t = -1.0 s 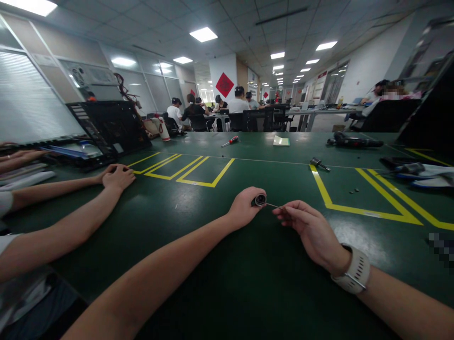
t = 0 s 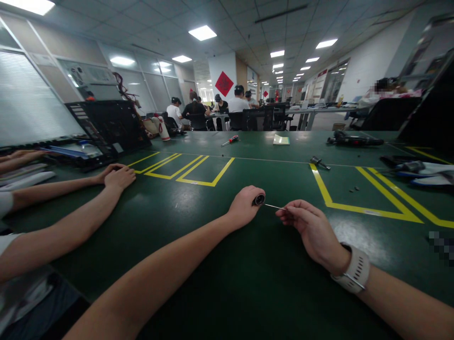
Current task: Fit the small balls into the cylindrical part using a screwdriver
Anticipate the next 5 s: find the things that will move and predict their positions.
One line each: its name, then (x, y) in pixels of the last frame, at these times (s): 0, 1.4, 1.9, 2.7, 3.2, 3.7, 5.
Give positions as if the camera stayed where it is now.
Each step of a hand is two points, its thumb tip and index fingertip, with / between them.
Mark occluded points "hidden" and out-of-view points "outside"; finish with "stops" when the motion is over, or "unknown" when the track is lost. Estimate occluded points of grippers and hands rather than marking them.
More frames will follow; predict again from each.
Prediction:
purple-handled screwdriver: (289, 210) (296, 217) (302, 214) (284, 216) (287, 208) (284, 218) (287, 218)
left hand: (259, 202)/(264, 199) (270, 210)/(268, 203) (266, 208)/(268, 200) (260, 206)/(267, 203) stops
right hand: (287, 205)/(286, 209) (289, 212)/(289, 217) (296, 209)/(297, 214) (277, 217)/(273, 217) (286, 207)/(282, 209) (279, 220)/(274, 221) (279, 217)/(275, 218)

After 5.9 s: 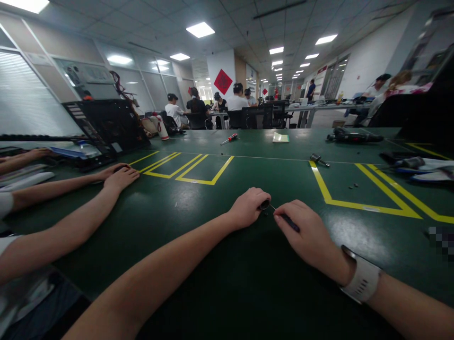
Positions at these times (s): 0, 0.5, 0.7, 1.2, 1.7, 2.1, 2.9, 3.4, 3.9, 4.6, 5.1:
dark metal cylindrical part: (264, 204) (264, 204) (264, 204) (265, 204) (264, 203) (260, 198) (260, 197) (260, 196) (259, 196) (256, 194) (262, 203)
purple-handled screwdriver: (284, 217) (290, 205) (287, 214) (292, 205) (292, 208) (295, 209) (286, 204) (286, 203) (285, 203) (291, 207) (291, 212)
left hand: (262, 206)/(268, 205) (263, 206)/(269, 205) (262, 206)/(269, 206) (262, 207)/(270, 206) (261, 207)/(269, 205) (265, 204)/(266, 196) (266, 203)/(266, 197) (266, 202)/(265, 196) (264, 201)/(264, 197) (261, 199)/(261, 195) (270, 210)/(268, 203)
right hand: (279, 216)/(275, 219) (287, 203)/(284, 207) (280, 212)/(278, 218) (290, 201)/(288, 204) (295, 201)/(295, 207) (298, 202)/(298, 209) (284, 202)/(280, 204) (285, 200)/(281, 202) (286, 200)/(283, 202) (295, 201)/(293, 205) (291, 205)/(291, 213)

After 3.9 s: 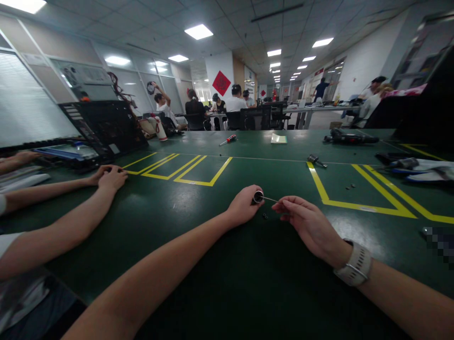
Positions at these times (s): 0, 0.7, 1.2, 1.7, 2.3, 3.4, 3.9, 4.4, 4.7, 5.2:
dark metal cylindrical part: (258, 196) (254, 195) (260, 204) (259, 202) (262, 207) (258, 201) (262, 204) (243, 183) (247, 189) (268, 220)
purple-handled screwdriver: (283, 204) (289, 207) (288, 212) (295, 209) (291, 211) (291, 204) (280, 211) (264, 221) (292, 314) (367, 303)
left hand: (262, 202)/(262, 198) (259, 200)/(259, 195) (268, 211)/(266, 204) (264, 209)/(266, 202) (265, 216)/(269, 209) (256, 206)/(264, 199) (262, 211)/(268, 202) (249, 186)/(246, 180) (255, 193)/(250, 183) (283, 233)/(275, 211)
right hand: (284, 201)/(281, 202) (292, 201)/(290, 206) (289, 205)/(288, 213) (298, 202)/(299, 210) (291, 204)/(292, 213) (282, 204)/(280, 201) (277, 214)/(272, 207) (263, 231)/(258, 225) (306, 335)/(280, 328) (365, 323)/(337, 294)

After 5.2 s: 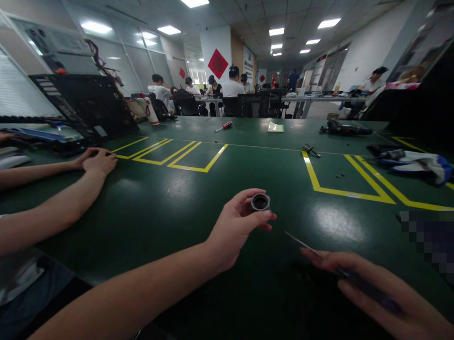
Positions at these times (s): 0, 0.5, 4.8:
dark metal cylindrical part: (260, 202) (285, 234) (284, 241)
purple-handled screwdriver: (343, 272) (379, 279) (375, 289)
left hand: (273, 214)/(267, 195) (290, 246)/(291, 220) (290, 253)/(288, 230)
right hand: (339, 288)/(318, 266) (370, 267)/(369, 289) (346, 278)/(354, 305)

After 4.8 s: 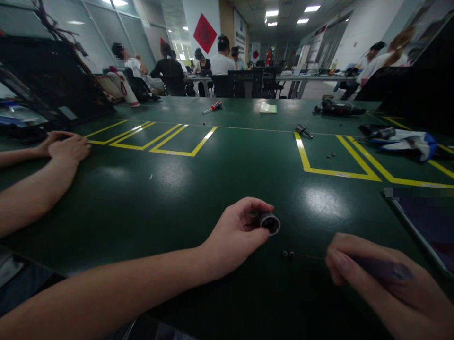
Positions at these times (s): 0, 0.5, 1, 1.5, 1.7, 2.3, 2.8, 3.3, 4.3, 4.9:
dark metal cylindrical part: (269, 223) (271, 229) (273, 236) (271, 237) (271, 237) (269, 223) (270, 223) (273, 229) (273, 238) (271, 238)
purple-handled screwdriver: (357, 264) (347, 272) (336, 279) (325, 287) (329, 288) (341, 244) (349, 279) (329, 284) (314, 293) (313, 293)
left hand: (274, 234)/(274, 211) (277, 238)/(283, 215) (276, 237)/(290, 223) (270, 234)/(288, 225) (270, 234)/(285, 224) (274, 237)/(274, 212) (274, 235)/(275, 211) (277, 237)/(281, 217) (275, 241)/(283, 234) (271, 239)/(278, 233)

